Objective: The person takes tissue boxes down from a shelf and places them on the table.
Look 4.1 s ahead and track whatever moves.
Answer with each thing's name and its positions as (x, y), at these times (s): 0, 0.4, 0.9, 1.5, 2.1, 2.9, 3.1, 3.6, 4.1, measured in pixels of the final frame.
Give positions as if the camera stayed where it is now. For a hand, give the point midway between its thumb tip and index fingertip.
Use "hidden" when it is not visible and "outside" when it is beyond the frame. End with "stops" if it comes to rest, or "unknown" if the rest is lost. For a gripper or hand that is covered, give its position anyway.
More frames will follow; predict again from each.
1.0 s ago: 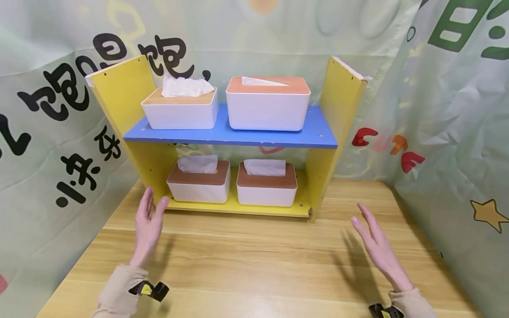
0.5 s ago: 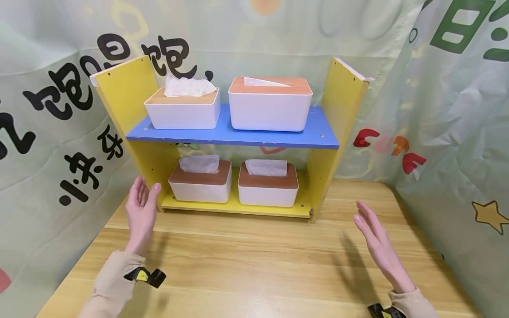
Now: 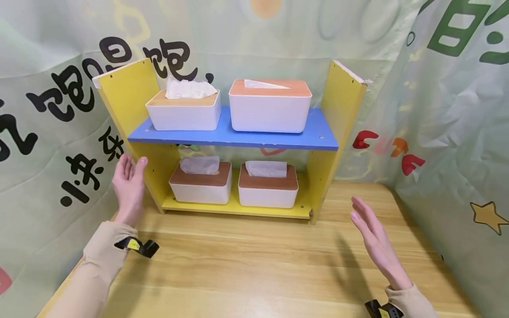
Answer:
left hand: (134, 155) (126, 138) (131, 127) stops
right hand: (359, 205) (353, 200) (351, 190) (345, 175) (338, 156) (324, 123) (321, 118) (314, 108) (309, 101)

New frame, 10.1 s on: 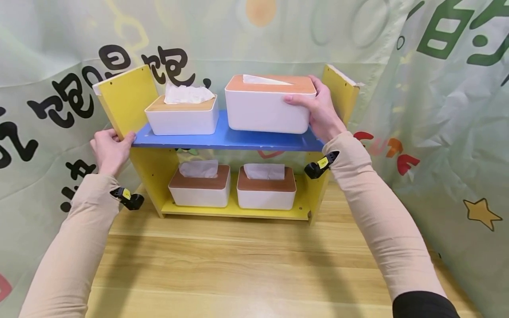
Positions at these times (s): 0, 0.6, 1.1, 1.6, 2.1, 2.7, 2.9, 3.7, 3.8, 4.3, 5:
large white tissue box with orange wooden lid: (270, 103) (276, 106) (282, 108) (293, 116) (306, 130) (329, 144) (337, 150) (362, 174) (365, 177) (373, 190) (382, 206)
right hand: (294, 86) (302, 86) (309, 87) (322, 94) (337, 108) (366, 124) (375, 130) (401, 161) (403, 164) (409, 181) (413, 198)

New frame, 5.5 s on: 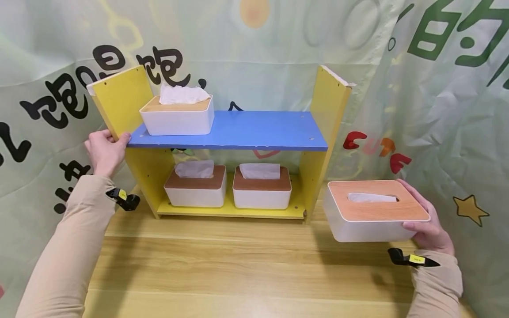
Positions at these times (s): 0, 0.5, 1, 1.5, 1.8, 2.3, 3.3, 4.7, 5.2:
large white tissue box with orange wooden lid: (375, 210) (372, 210) (365, 213) (357, 213) (355, 213) (354, 209) (350, 204) (348, 199) (348, 198)
right hand: (407, 203) (400, 204) (391, 205) (383, 204) (382, 202) (381, 201) (377, 203) (373, 194) (371, 192)

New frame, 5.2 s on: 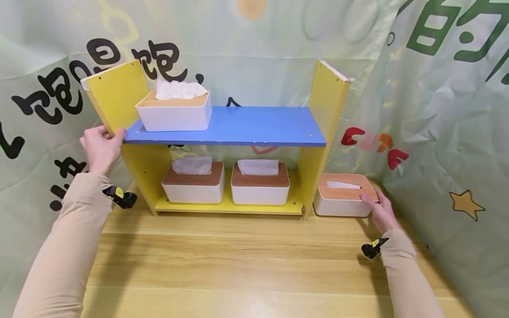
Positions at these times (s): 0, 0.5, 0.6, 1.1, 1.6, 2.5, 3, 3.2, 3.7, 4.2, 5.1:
right hand: (369, 189) (369, 188) (370, 188) (370, 189) (375, 190) (375, 184) (379, 178) (378, 176) (373, 170) (363, 165) (335, 161)

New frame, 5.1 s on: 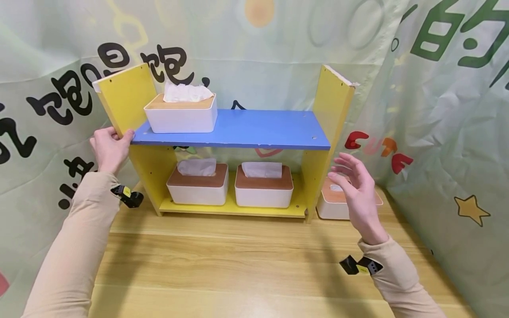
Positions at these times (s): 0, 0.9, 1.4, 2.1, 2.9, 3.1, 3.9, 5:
right hand: (339, 163) (295, 153) (277, 141) (258, 127) (236, 117) (232, 116) (217, 108) (206, 106)

